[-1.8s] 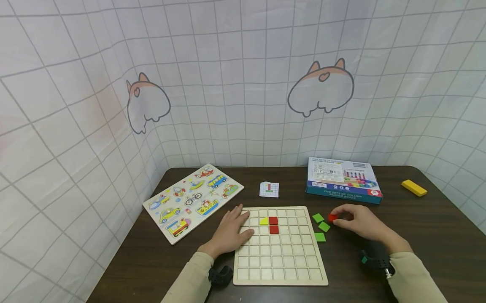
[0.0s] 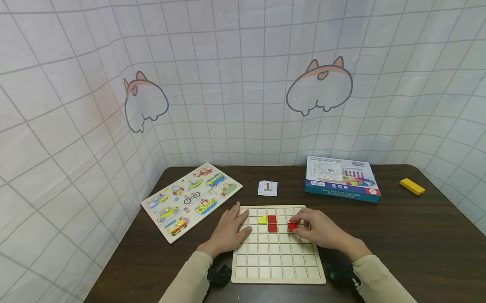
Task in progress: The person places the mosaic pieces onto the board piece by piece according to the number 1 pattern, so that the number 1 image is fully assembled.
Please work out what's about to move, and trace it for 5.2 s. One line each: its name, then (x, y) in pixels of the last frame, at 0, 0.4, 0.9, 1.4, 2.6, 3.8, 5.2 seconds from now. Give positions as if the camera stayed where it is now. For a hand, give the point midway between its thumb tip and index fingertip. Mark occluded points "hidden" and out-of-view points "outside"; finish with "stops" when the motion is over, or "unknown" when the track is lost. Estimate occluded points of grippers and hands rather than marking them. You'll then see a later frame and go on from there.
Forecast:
red square mosaic tile: (292, 226) (285, 232) (281, 235) (276, 236) stops
right hand: (288, 225) (281, 231) (277, 232) (274, 233) (271, 235) (291, 217) (324, 205)

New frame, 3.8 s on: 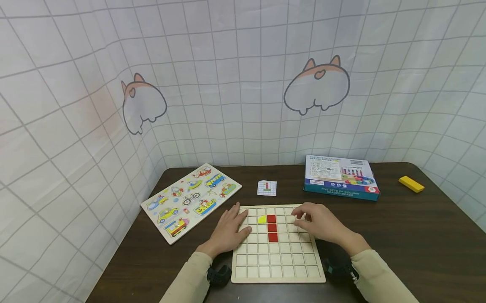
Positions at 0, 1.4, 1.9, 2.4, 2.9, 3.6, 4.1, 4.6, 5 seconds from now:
right hand: (291, 217) (323, 204) (322, 208) (313, 212) (310, 213) (312, 213) (312, 210) (311, 208) (306, 209)

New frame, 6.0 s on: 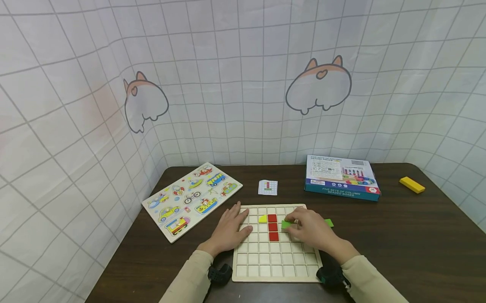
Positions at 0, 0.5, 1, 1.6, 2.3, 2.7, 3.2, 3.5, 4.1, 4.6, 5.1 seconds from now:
green square mosaic tile: (286, 225) (279, 229) (270, 239) (264, 245) stops
right hand: (282, 224) (276, 228) (266, 236) (262, 242) (261, 244) (270, 232) (292, 218) (302, 213) (319, 214) (322, 219) (321, 218)

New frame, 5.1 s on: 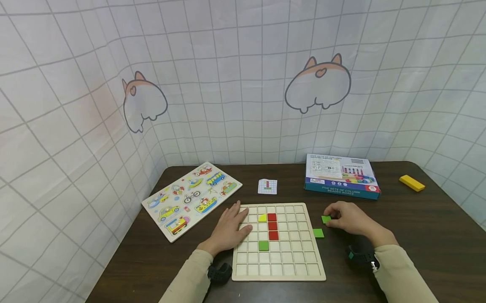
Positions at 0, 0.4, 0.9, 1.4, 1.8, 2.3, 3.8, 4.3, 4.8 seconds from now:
green square mosaic tile: (326, 220) (325, 217) (317, 217) (307, 218) (302, 220) (295, 224) (279, 237) (277, 241) (274, 244)
right hand: (321, 217) (319, 215) (311, 215) (302, 216) (298, 217) (291, 222) (276, 234) (274, 239) (272, 241)

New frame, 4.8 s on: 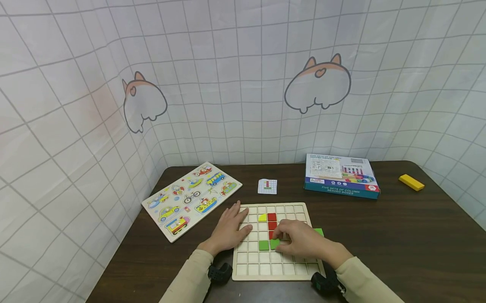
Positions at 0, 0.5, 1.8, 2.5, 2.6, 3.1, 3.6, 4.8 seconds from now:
green square mosaic tile: (319, 231) (319, 231) (319, 231) (319, 231) (319, 232) (319, 231) (320, 225) (315, 222)
right hand: (273, 241) (272, 243) (301, 224) (313, 228) (313, 229) (315, 228) (315, 224) (310, 220)

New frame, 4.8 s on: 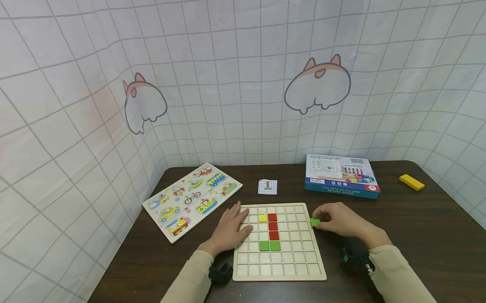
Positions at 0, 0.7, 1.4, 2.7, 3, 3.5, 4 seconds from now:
green square mosaic tile: (315, 222) (305, 225) (296, 234) (286, 243) stops
right hand: (310, 220) (301, 223) (292, 230) (283, 241) (282, 242) (283, 240) (286, 231)

